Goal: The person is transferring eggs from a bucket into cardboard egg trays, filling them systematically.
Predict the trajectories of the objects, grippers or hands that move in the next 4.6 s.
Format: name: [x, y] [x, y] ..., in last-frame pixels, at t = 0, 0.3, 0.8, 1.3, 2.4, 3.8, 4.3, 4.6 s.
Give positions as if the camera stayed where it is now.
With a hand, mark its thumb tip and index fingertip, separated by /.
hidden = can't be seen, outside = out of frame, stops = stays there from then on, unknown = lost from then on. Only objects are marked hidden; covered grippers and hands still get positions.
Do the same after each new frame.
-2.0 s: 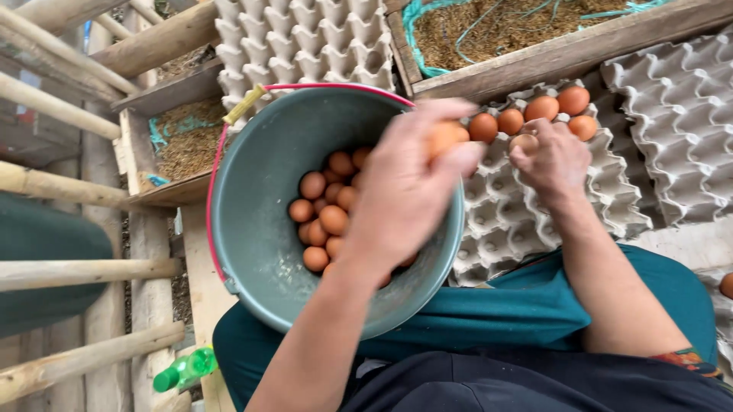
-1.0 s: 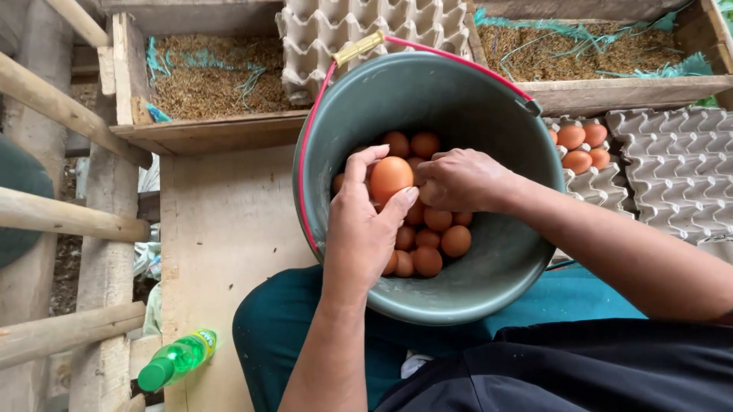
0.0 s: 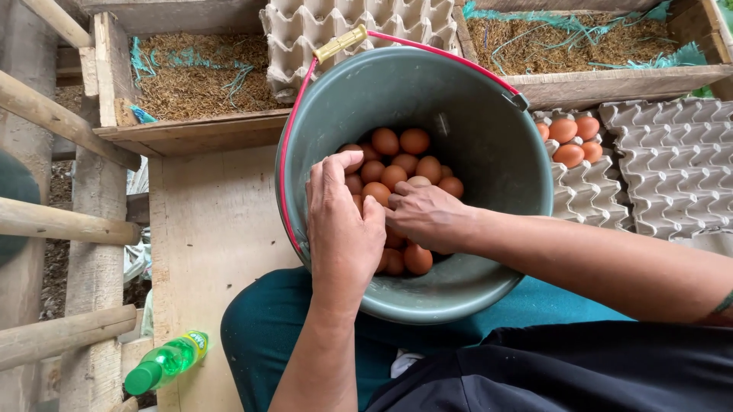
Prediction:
brown egg: [568, 154] [568, 154] [568, 154] [575, 163] [439, 107] hidden hidden hidden
brown egg: [591, 151] [591, 151] [591, 151] hidden [638, 140] [360, 160] hidden hidden
left hand: [369, 204]/[360, 158] [374, 201]/[368, 155] [407, 180]/[401, 148] [704, 159]/outside [562, 110]/[583, 35] [362, 186]/[332, 137] [372, 167]/[349, 136] [378, 178]/[359, 148]
right hand: [414, 228]/[403, 219] [409, 219]/[398, 199] [637, 170]/[644, 162] [610, 173]/[618, 149] [655, 143]/[681, 125] [372, 164]/[360, 138] [366, 189]/[361, 174] [450, 101]/[446, 66]

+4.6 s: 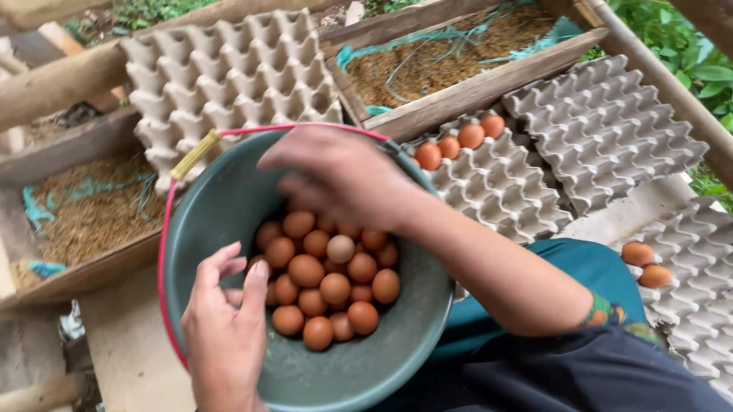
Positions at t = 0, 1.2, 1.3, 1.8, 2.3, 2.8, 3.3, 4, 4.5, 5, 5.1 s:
brown egg: [449, 147] hidden hidden [368, 181] hidden hidden hidden hidden hidden hidden hidden
brown egg: [428, 156] hidden hidden [323, 199] hidden hidden hidden hidden hidden hidden hidden
left hand: [260, 273]/[234, 249] [280, 257]/[264, 238] [281, 253]/[261, 237] [181, 280]/[203, 244] [159, 292]/[190, 258] [160, 292]/[190, 258] [206, 269]/[198, 241] [194, 271]/[187, 239] [202, 266]/[195, 235] [214, 264]/[208, 236] [223, 261]/[213, 235]
right hand: [290, 188]/[268, 166] [447, 151]/[456, 139] [447, 146]/[455, 136] [336, 220]/[324, 183] [257, 323]/[260, 301] [230, 267]/[232, 230] [236, 274]/[244, 241] [262, 292]/[256, 275] [266, 290]/[259, 286] [275, 295]/[256, 271] [266, 281]/[257, 259]

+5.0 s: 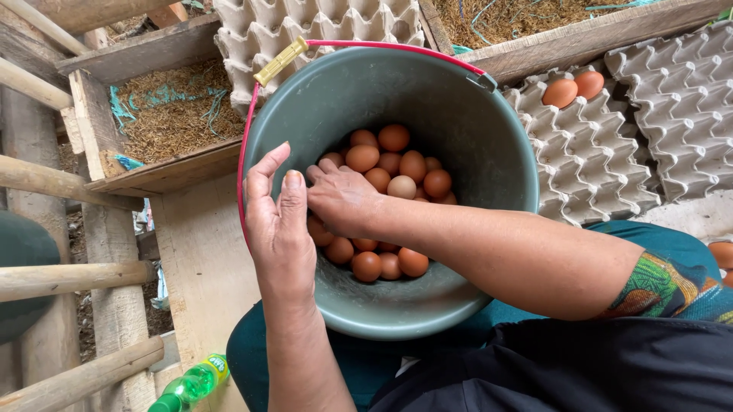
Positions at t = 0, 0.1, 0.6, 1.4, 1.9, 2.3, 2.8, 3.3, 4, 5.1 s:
brown egg: [559, 93] [559, 93] [559, 93] [559, 93] [559, 85] [606, 63] [401, 129] hidden hidden hidden
brown egg: [510, 135] [510, 135] [510, 135] [574, 114] [593, 78] [629, 7] [297, 185] [267, 190] [300, 185] hidden
left hand: [294, 172]/[289, 145] [302, 171]/[292, 146] [328, 179]/[313, 159] [596, 132]/[624, 64] [659, 92]/[628, 96] [632, 12]/outside [326, 183]/[282, 149] [303, 190]/[252, 161] [325, 195]/[290, 162] [337, 191]/[315, 158]
right hand: [329, 227]/[315, 200] [324, 210]/[318, 187] [600, 110]/[606, 107] [572, 111]/[575, 102] [577, 87]/[566, 71] [605, 69]/[638, 41] [408, 154]/[397, 110] [315, 177]/[311, 155] [343, 152]/[335, 144] [338, 152]/[332, 140]

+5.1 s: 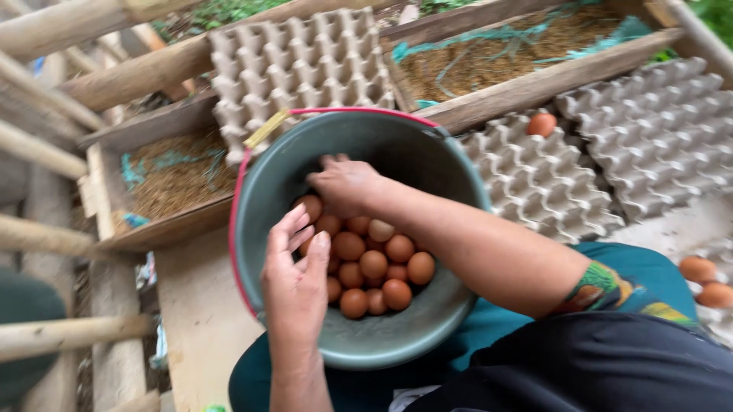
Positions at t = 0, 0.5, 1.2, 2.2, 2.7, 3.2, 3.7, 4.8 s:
brown egg: [541, 125] [541, 125] [553, 105] [522, 118] [324, 220] [331, 221] hidden hidden
brown egg: [470, 153] [470, 153] hidden hidden [404, 179] [371, 179] [399, 218] hidden
left hand: [324, 239]/[306, 210] [403, 232]/[395, 204] [555, 142]/[568, 109] [551, 116]/[548, 67] [355, 231]/[326, 194] [344, 234]/[311, 205] [339, 238]/[306, 204] [358, 229]/[347, 205]
right hand: [331, 200]/[325, 190] [578, 124]/[578, 117] [558, 107]/[572, 88] [497, 139]/[496, 117] [413, 192]/[408, 173] [381, 188]/[377, 180] [400, 236]/[376, 212] [508, 173]/[503, 168]

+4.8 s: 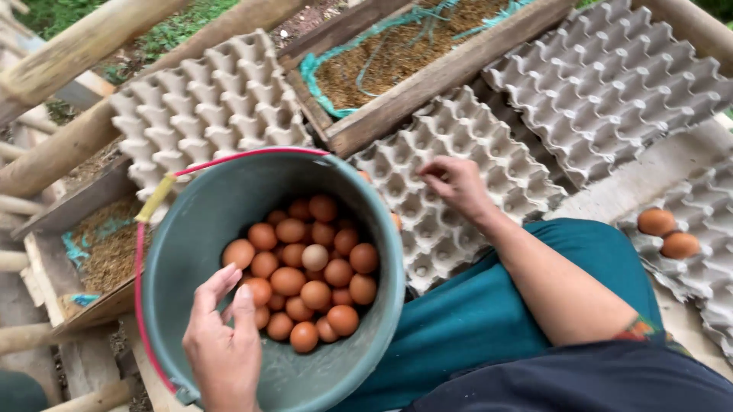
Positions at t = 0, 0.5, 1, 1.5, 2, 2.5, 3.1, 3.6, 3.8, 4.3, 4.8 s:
light brown egg: [394, 221] [400, 219] [419, 166] [318, 126] [219, 305] [225, 306] [271, 312] [310, 324] [319, 323] [326, 323] [327, 331]
brown egg: hidden hidden [401, 190] [401, 190] [402, 174] [405, 152] hidden hidden hidden hidden hidden
left hand: [247, 294]/[232, 270] [426, 139]/[438, 118] [449, 169]/[434, 128] [350, 119]/[321, 85] [243, 298]/[208, 278] [243, 303]/[214, 284] [285, 324]/[268, 296] [310, 336]/[300, 308] [313, 336]/[302, 304] [339, 337]/[322, 306] [295, 297]/[295, 289]
right hand: [424, 179]/[418, 175] [396, 230]/[395, 199] [420, 161]/[422, 150] [402, 196]/[397, 181] [391, 204]/[396, 199] [428, 144]/[417, 121] [348, 302]/[337, 296] [358, 206]/[340, 203] [404, 163]/[398, 157] [379, 187]/[370, 168] [374, 185]/[373, 180]

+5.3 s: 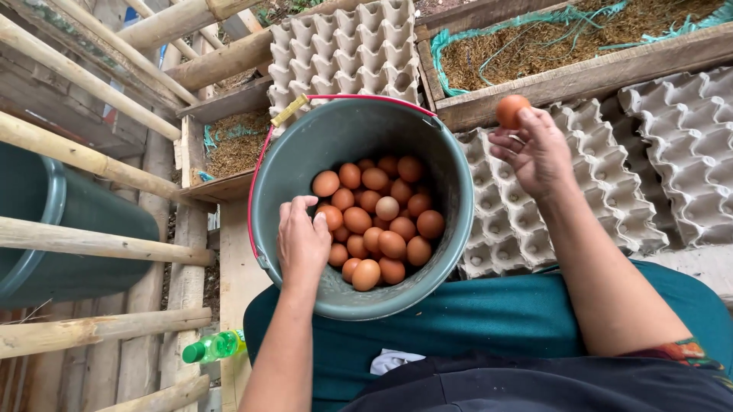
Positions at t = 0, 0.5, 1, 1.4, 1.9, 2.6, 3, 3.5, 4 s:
brown egg: [513, 111] [521, 151] [518, 151] [529, 137] [323, 200] hidden hidden hidden hidden
cardboard egg tray: [547, 189] [547, 189] [547, 189] [547, 189] [547, 189] [547, 189] [547, 189] [542, 188] [555, 166]
left hand: [320, 217]/[314, 204] [328, 224]/[327, 205] [340, 256]/[334, 221] [341, 251]/[335, 235] [266, 176]/[274, 188] [279, 179]/[280, 190] [284, 184]/[291, 168] [565, 214]/[574, 174] [524, 266]/[518, 227]
right hand: [526, 110]/[525, 111] [539, 155]/[526, 146] [533, 156]/[521, 150] [538, 145]/[541, 130] [323, 212]/[328, 186] [324, 232]/[318, 208] [505, 155]/[502, 140] [615, 175]/[643, 172] [654, 152]/[656, 152]

